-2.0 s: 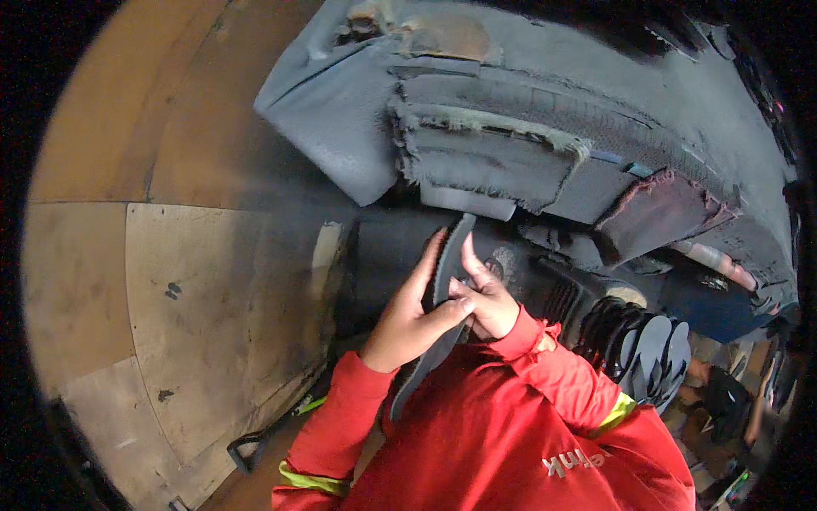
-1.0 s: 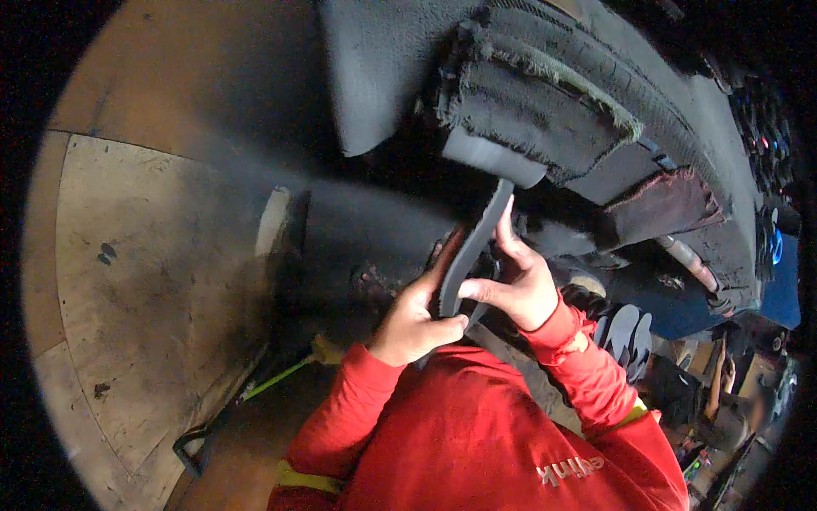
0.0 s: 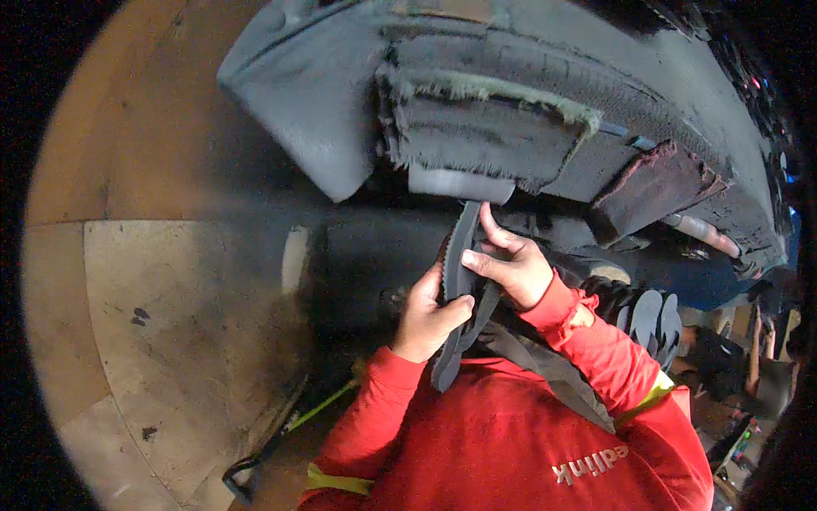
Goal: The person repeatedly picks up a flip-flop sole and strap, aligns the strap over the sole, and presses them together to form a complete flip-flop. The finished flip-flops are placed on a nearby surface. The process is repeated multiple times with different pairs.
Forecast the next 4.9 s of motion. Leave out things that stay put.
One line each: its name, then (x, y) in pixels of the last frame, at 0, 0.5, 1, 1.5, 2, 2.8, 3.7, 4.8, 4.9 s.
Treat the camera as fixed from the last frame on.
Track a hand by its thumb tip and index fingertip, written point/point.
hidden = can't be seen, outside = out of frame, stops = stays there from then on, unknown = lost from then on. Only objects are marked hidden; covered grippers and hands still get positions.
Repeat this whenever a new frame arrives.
black flip-flop: (460, 291) (452, 247) (441, 239) (463, 236) (462, 240) (449, 239) (486, 304) (439, 287) (448, 285)
left hand: (468, 300)/(464, 250) (461, 274)/(438, 229) (456, 241)/(436, 217) (472, 218)/(456, 225) (465, 255)/(458, 224) (462, 223)/(456, 223) (367, 258)/(403, 240) (453, 228)/(453, 223) (450, 230)/(443, 220)
right hand: (468, 259)/(471, 211) (426, 284)/(437, 238) (418, 320)/(416, 271) (447, 282)/(448, 232) (460, 295)/(457, 241) (451, 300)/(447, 244) (512, 327)/(487, 300) (475, 255)/(485, 235) (460, 301)/(457, 289)

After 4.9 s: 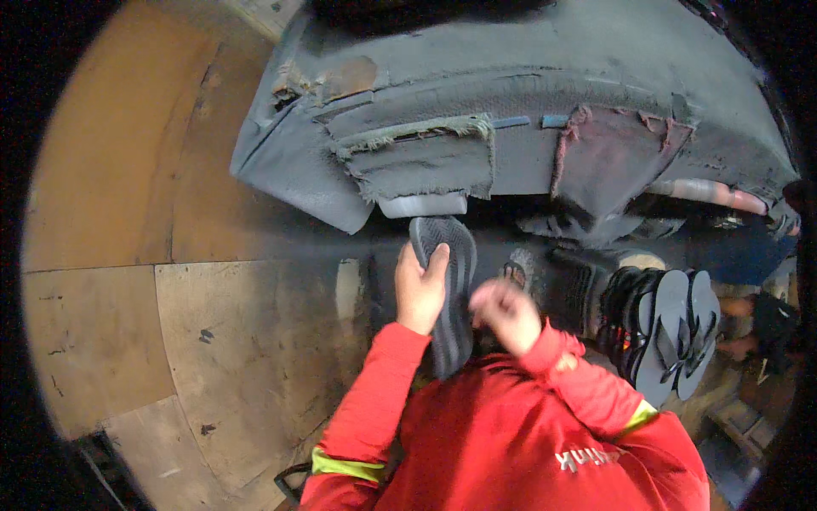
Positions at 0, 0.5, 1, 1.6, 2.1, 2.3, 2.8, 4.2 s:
black flip-flop: (451, 291) (417, 264) (432, 298) (465, 274) (471, 238) (439, 251) (481, 299) (421, 258)
left hand: (444, 244)/(440, 236) (408, 316)/(370, 285) (418, 372)/(397, 346) (442, 256)/(442, 247) (430, 256)/(425, 238) (396, 294)/(383, 265) (404, 292)/(419, 281) (356, 271)/(353, 253)
right hand: (468, 306)/(468, 296) (482, 233)/(464, 234) (444, 266)/(437, 255) (461, 258)/(464, 225) (480, 280)/(453, 236) (471, 311)/(436, 294) (537, 298)/(545, 266) (440, 296)/(412, 251)

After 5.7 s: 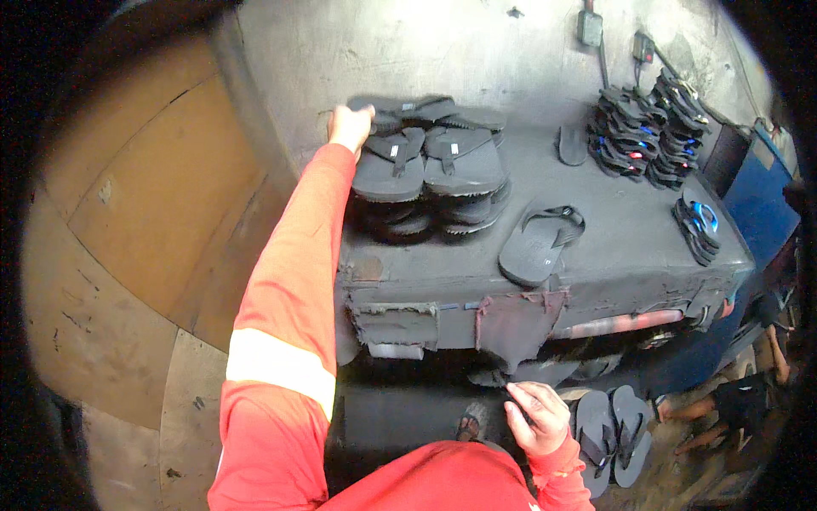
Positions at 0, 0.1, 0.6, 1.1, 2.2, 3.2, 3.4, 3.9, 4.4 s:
black flip-flop with white label: (419, 112) (401, 94) (362, 413) (393, 382) (405, 383) (398, 388) (401, 396) (382, 405) (417, 392)
left hand: (365, 103)/(349, 110) (333, 92)/(328, 94) (352, 396)/(347, 381) (397, 370)/(393, 374) (407, 380)/(408, 374) (402, 384)/(396, 373) (395, 412)/(384, 392) (373, 425)/(362, 397) (412, 383)/(406, 366)
right hand: (506, 408)/(507, 389) (484, 414)/(482, 395) (382, 450)/(390, 393) (388, 421)/(387, 387) (414, 417)/(405, 382) (412, 416)/(396, 395) (412, 420)/(393, 416) (399, 380)/(391, 369) (430, 390)/(421, 399)

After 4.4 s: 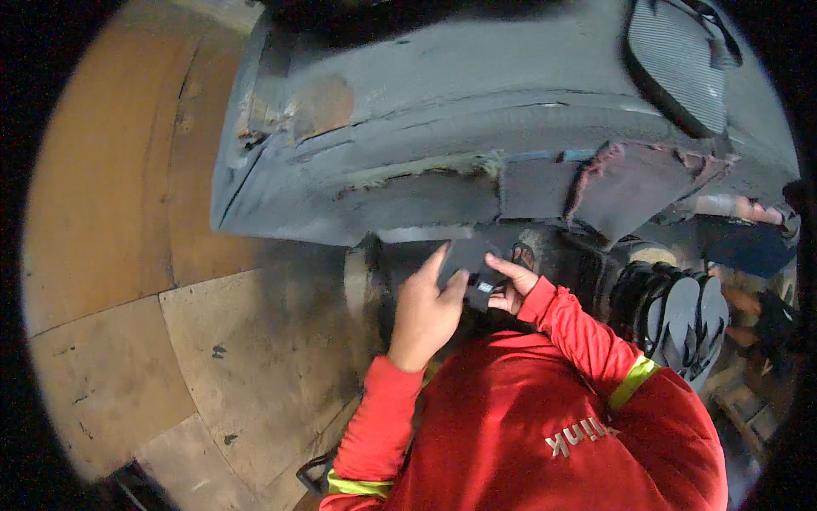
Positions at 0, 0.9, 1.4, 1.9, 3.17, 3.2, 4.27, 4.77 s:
black flip-flop with white label: (468, 268) (422, 330) (459, 270) (419, 299) (436, 312) (436, 312) (433, 269) (436, 348)
left hand: (460, 272)/(448, 241) (413, 398)/(387, 358) (459, 257)/(450, 241) (389, 355)/(373, 328) (450, 283)/(443, 257) (451, 282)/(446, 260) (439, 272)/(422, 259) (448, 263)/(448, 262)
right hand: (484, 255)/(472, 262) (435, 283)/(452, 238) (477, 263)/(465, 265) (456, 275)/(485, 239) (451, 340)/(436, 272) (451, 337)/(435, 274) (432, 340)/(419, 296) (444, 305)/(435, 267)

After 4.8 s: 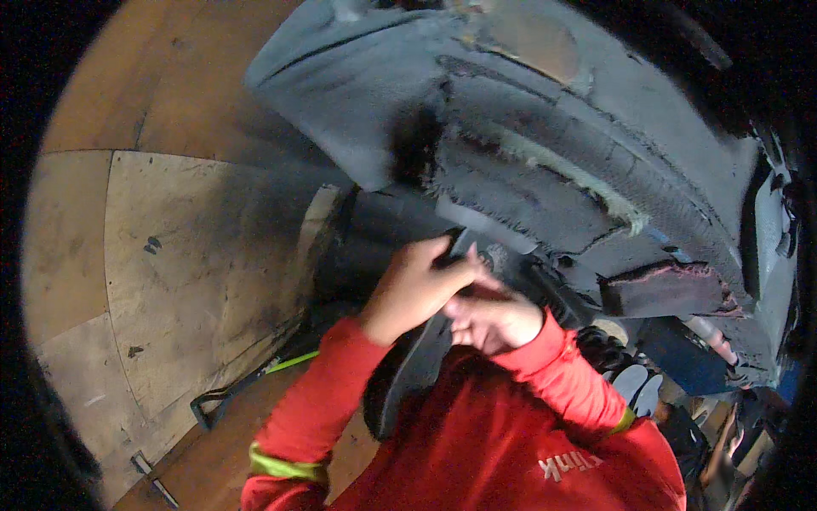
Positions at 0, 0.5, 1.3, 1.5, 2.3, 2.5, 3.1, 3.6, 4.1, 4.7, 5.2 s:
black flip-flop with white label: (419, 342) (476, 269) (470, 253) (471, 254) (431, 260) (460, 252) (439, 281) (429, 344) (426, 310) (454, 261) (430, 343)
left hand: (473, 262)/(467, 259) (458, 302)/(468, 245) (484, 243)/(459, 247) (488, 248)/(476, 237) (431, 286)/(428, 251) (479, 268)/(474, 238) (441, 328)/(439, 285) (371, 428)/(359, 392) (388, 374)/(377, 337) (459, 298)/(461, 264) (374, 419)/(363, 388)
right hand: (450, 303)/(445, 254) (462, 297)/(466, 257) (431, 314)/(441, 269) (461, 301)/(468, 264) (468, 227)/(452, 210) (482, 232)/(468, 221) (476, 260)/(473, 236) (450, 331)/(481, 258) (450, 285)/(489, 233) (490, 235)/(492, 215) (454, 325)/(490, 251)

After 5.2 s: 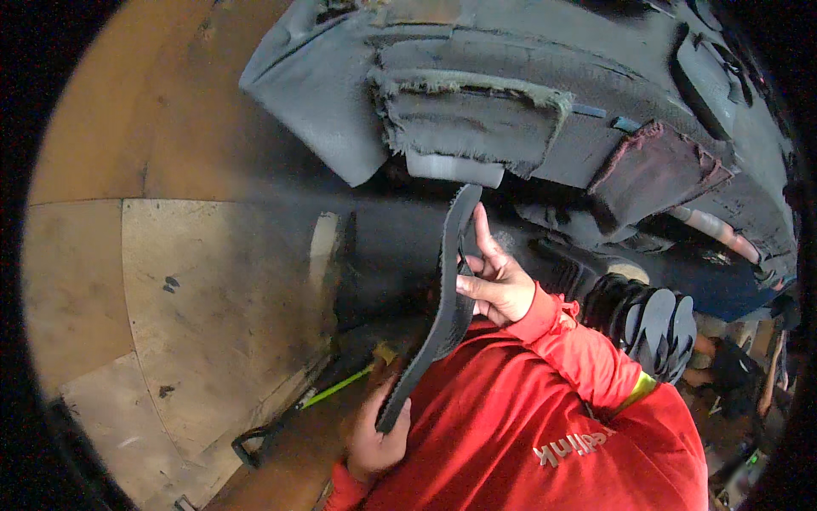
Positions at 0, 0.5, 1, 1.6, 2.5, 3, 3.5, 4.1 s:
black flip-flop with white label: (443, 307) (454, 226) (429, 305) (456, 273) (452, 217) (482, 230) (464, 218) (397, 236)
left hand: (407, 400)/(390, 369) (463, 227)/(442, 196) (458, 237)/(450, 211) (459, 262)/(459, 200) (462, 211)/(443, 210) (467, 246)/(465, 216) (471, 206)/(465, 196) (306, 314)/(314, 290)
right hand: (460, 282)/(477, 211) (441, 289)/(446, 215) (446, 274)/(439, 209) (454, 290)/(473, 201) (431, 295)/(425, 237) (488, 271)/(465, 235) (459, 274)/(450, 218) (361, 327)/(314, 301)

